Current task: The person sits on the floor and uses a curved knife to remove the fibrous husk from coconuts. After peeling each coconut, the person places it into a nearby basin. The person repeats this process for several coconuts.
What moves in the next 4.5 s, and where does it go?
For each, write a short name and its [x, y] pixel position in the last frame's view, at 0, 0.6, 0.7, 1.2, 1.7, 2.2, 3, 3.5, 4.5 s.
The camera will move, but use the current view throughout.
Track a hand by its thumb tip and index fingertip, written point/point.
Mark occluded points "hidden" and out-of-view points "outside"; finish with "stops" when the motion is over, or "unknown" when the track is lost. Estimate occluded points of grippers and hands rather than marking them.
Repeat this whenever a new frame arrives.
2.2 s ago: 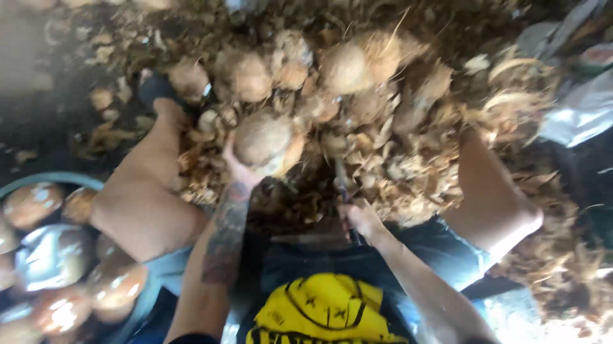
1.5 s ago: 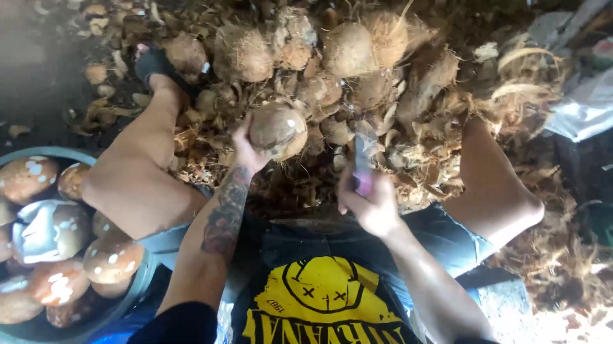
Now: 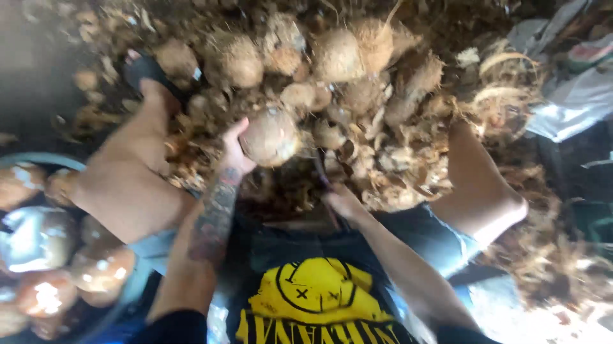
curved knife: [324, 179] [326, 185] [327, 157] [328, 172] [310, 178] [317, 170] [343, 148] [337, 173] [321, 165]
left hand: [246, 116]/[260, 113] [251, 116]/[263, 115] [244, 113]/[262, 113] [233, 113]/[252, 110] [251, 115]/[263, 115] [248, 115]/[268, 118] [230, 115]/[254, 111] [247, 118]/[261, 117] [261, 122]/[269, 127]
right hand: [323, 200]/[322, 205] [322, 199]/[323, 198] [330, 194]/[328, 203] [326, 199]/[326, 193] [317, 202]/[325, 200] [328, 200]/[329, 208] [335, 182]/[333, 185] [333, 202]/[333, 206] [337, 194]/[340, 201]

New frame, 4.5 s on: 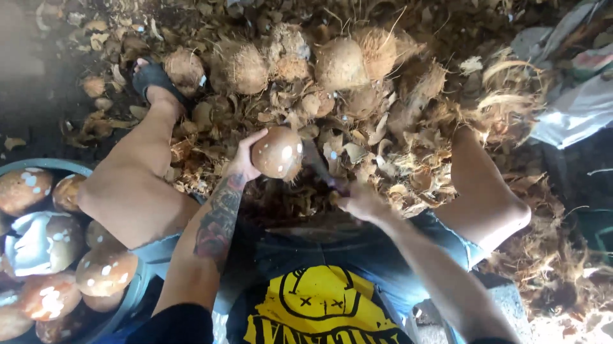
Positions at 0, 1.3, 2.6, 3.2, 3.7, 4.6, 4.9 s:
curved knife: [324, 174] [362, 200] [310, 159] [336, 146] [317, 162] [328, 171] [301, 172]
smooth brown coconut with white nicks: [278, 153] [268, 127] [281, 141] [276, 138] [282, 147] [274, 145] [276, 149]
left hand: [265, 131]/[272, 135] [237, 118]/[256, 113] [260, 124]/[269, 126] [237, 115]/[268, 110] [266, 129]/[277, 127] [249, 122]/[269, 122] [269, 135]/[279, 122]
right hand: [339, 203]/[342, 210] [322, 198]/[321, 198] [311, 195]/[313, 195] [328, 179]/[327, 182] [322, 197]/[325, 194] [323, 196]/[325, 202] [320, 192]/[321, 192]

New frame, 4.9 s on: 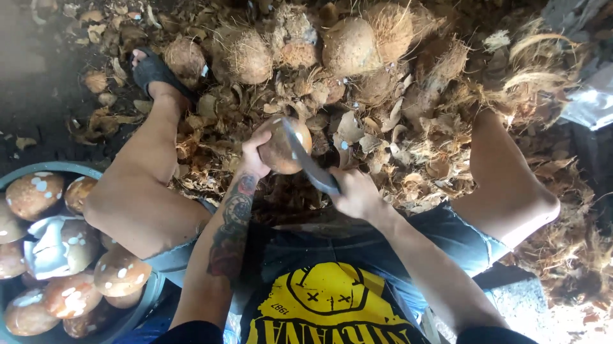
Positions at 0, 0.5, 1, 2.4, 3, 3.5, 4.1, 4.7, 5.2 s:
curved knife: [311, 167] [314, 151] [332, 157] hidden hidden [275, 208] [333, 160] [402, 162] [293, 135]
smooth brown coconut with white nicks: [284, 145] [288, 146] [299, 154] [95, 316] [83, 333] [73, 337] stops
left hand: [276, 130]/[286, 115] [284, 139]/[291, 118] [286, 133]/[297, 132] [85, 323]/[45, 330] [33, 338]/[8, 342] [119, 164]/[100, 136] [266, 155]/[260, 135] [286, 152]/[300, 122] [200, 149]/[197, 116]
right hand: [332, 187]/[333, 187] [335, 186]/[335, 183] [345, 185]/[350, 174] [152, 278]/[110, 285] [133, 272]/[82, 280] [227, 47]/[227, 43] [352, 190]/[353, 171] [394, 180]/[392, 176] [295, 146]/[298, 152]

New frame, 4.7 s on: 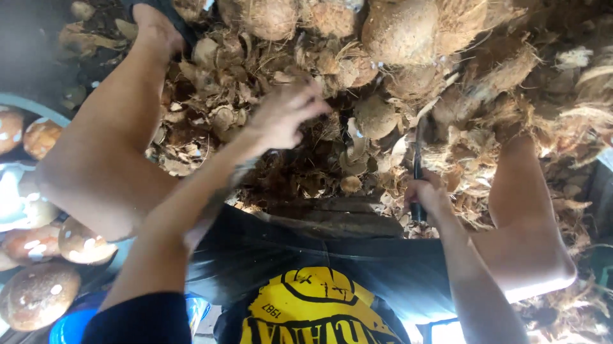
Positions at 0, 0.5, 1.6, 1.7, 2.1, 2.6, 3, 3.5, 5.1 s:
curved knife: [418, 172] [308, 120] [393, 166] [395, 168] [401, 169] [390, 177] [391, 194] outside [374, 283]
hairy brown coconut: hidden hidden [299, 70] [301, 66] [293, 78] [296, 77] [289, 98] [308, 126] [311, 157]
left hand: [296, 135]/[319, 105] [197, 112]/[198, 69] [314, 96]/[279, 58] [316, 94]/[280, 56] [310, 87]/[286, 80] [310, 89]/[279, 67] [300, 100]/[279, 76] [253, 102]/[284, 91] [309, 125]/[330, 127]
right hand: [406, 194]/[404, 187] [308, 136]/[310, 141] [385, 204]/[383, 226] [385, 205]/[384, 228] [387, 199]/[384, 221] [377, 208]/[389, 210] [369, 219]/[376, 217] [397, 293]/[420, 299] [353, 126]/[330, 163]

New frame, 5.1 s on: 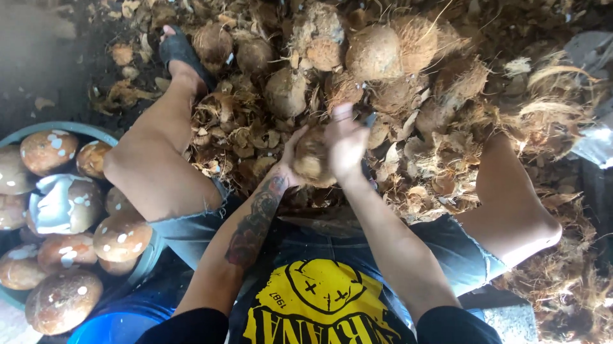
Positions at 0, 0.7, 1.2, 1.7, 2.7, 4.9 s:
hairy brown coconut: [316, 158] [310, 163] [328, 143] [306, 167] [311, 190] [393, 155]
tuft of husk fibre: hidden hidden hidden [357, 158] [539, 100] hidden
left hand: [312, 127]/[330, 133] [295, 140]/[323, 123] [322, 131]/[325, 129] [329, 157]/[349, 145] [302, 207]/[316, 185] [521, 77]/[538, 54]
right hand: [347, 106]/[332, 142] [565, 76]/[541, 69] [294, 150]/[309, 163] [397, 79]/[363, 140] outside [550, 139]/[576, 137]

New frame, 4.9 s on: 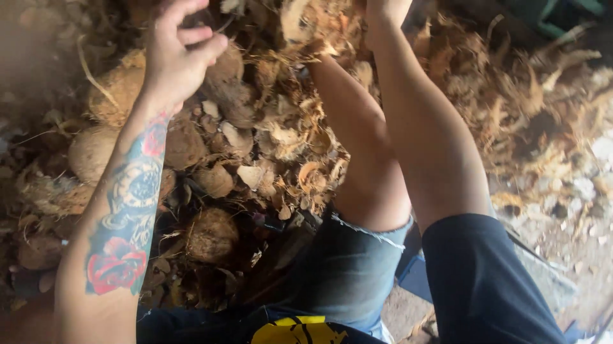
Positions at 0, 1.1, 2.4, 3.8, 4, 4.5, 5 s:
curved knife: hidden [248, 180] [188, 276] [213, 253] [217, 268] [243, 238] [251, 236]
hairy brown coconut: [211, 234] [165, 259] [155, 281] [141, 303] [146, 298] [129, 328] [123, 307]
left hand: [226, 38]/outside [189, 239]/[152, 229] [134, 272]/[157, 249] [110, 289]/[143, 258] [116, 285]/[144, 257] [84, 307]/[111, 285] [97, 306]/[128, 271]
right hand: [355, 2]/outside [265, 209]/[271, 193] outside [242, 291]/[248, 290] [227, 319]/[230, 330] [244, 274]/[251, 283] [246, 281]/[247, 261]

